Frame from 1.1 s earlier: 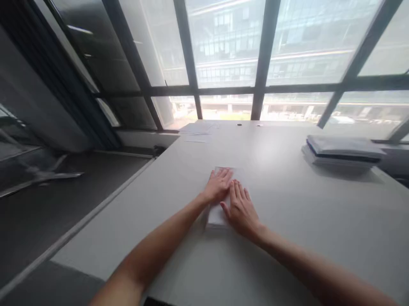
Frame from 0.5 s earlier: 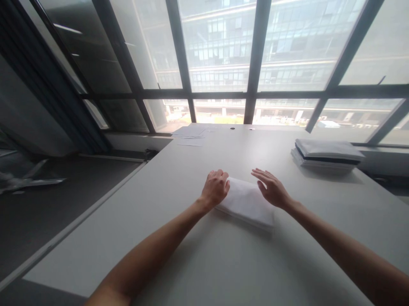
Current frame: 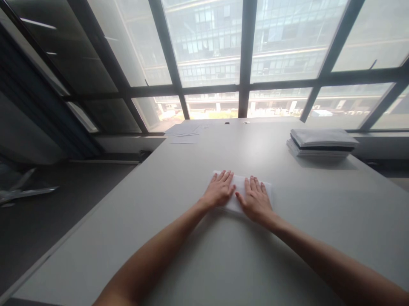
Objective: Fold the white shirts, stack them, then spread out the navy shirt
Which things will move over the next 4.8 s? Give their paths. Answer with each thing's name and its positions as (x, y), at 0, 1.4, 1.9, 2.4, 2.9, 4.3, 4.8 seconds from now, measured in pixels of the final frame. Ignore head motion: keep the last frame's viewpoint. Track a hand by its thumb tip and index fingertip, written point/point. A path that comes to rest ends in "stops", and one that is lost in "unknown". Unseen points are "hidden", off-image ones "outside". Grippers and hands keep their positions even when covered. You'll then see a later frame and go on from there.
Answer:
white garment: (242, 192) (249, 193) (243, 192) (243, 187) (253, 183) (330, 125) (326, 128)
left hand: (234, 185)/(233, 174) (242, 195)/(245, 183) (251, 213)/(256, 207) (248, 199)/(253, 197) (226, 178)/(225, 170) (311, 129)/(307, 126) (309, 129)/(307, 129)
right hand: (238, 192)/(248, 179) (273, 185)/(267, 178) (276, 190)/(274, 180) (277, 184)/(264, 188) (283, 184)/(277, 174) (370, 127)/(367, 119) (355, 128)/(357, 125)

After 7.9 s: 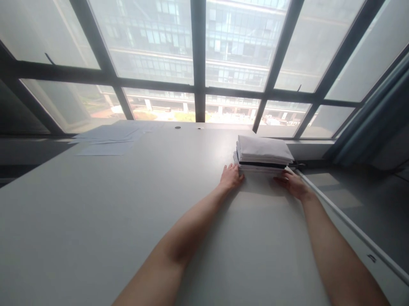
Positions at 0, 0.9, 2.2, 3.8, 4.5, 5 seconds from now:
white garment: (265, 148) (187, 163) (175, 179) hidden outside outside
white garment: (264, 160) (187, 178) (176, 187) stops
navy garment: (263, 165) (181, 189) (147, 225) stops
white garment: (262, 169) (186, 190) (175, 209) stops
white garment: (261, 173) (187, 195) (176, 213) stops
left hand: (244, 175)/(241, 166) (160, 204)/(162, 191) (170, 180)/(172, 177) unknown
right hand: (280, 175)/(280, 170) (208, 200)/(209, 194) (214, 201)/(211, 199) (215, 201)/(212, 198) (214, 202)/(211, 199) (213, 201)/(209, 200)

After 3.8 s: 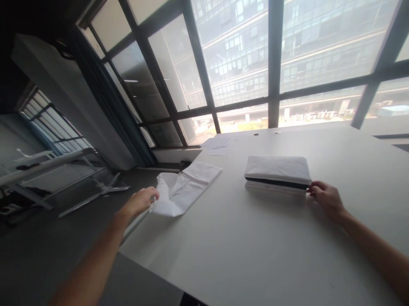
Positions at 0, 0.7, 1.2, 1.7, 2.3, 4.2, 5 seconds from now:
white garment: hidden (185, 192) (197, 183) (185, 191) (189, 196) (181, 225) (181, 225)
white garment: (277, 169) (277, 169) (277, 169) (277, 169) (277, 169) (199, 177) (194, 182)

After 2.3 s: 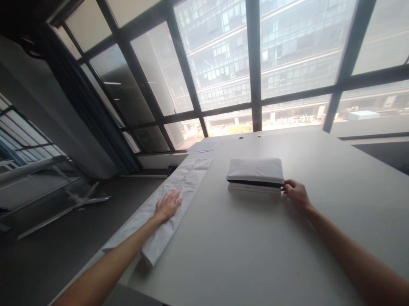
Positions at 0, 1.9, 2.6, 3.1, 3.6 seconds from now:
white garment: (173, 204) (164, 235) stops
white garment: (256, 170) (181, 184) (174, 189) (169, 194) hidden
left hand: (179, 200)/(179, 193) (169, 181)/(160, 177) unknown

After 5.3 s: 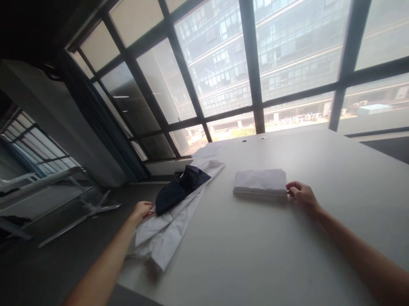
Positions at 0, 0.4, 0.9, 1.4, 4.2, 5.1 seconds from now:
navy garment: (180, 190) (181, 186) (170, 198) (165, 198) (129, 236) (129, 236)
white garment: (260, 180) (260, 180) (260, 180) (260, 180) (186, 185) (168, 206)
left hand: (158, 198)/(155, 199) (180, 194)/(177, 190) (130, 202)/(121, 192) (196, 168)/(193, 167) (156, 193)/(157, 191) (139, 194)/(140, 200)

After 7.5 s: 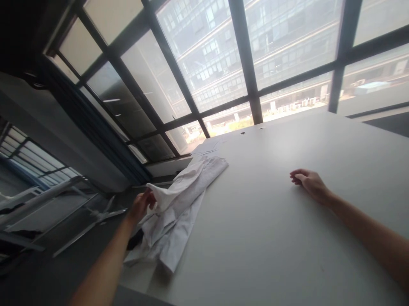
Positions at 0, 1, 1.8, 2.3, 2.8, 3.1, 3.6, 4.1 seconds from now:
white garment: (185, 185) (195, 168) (191, 178) stops
left hand: (152, 186)/(154, 196) (224, 149)/(222, 144) (261, 184)/(260, 177) (261, 183)/(260, 176) (260, 183)/(260, 177) (257, 189)/(259, 183) (187, 227)/(189, 207) (197, 183)/(200, 185)
right hand: (294, 175)/(291, 175) (295, 174)/(292, 173) (296, 175)/(297, 167) (295, 179)/(296, 172) stops

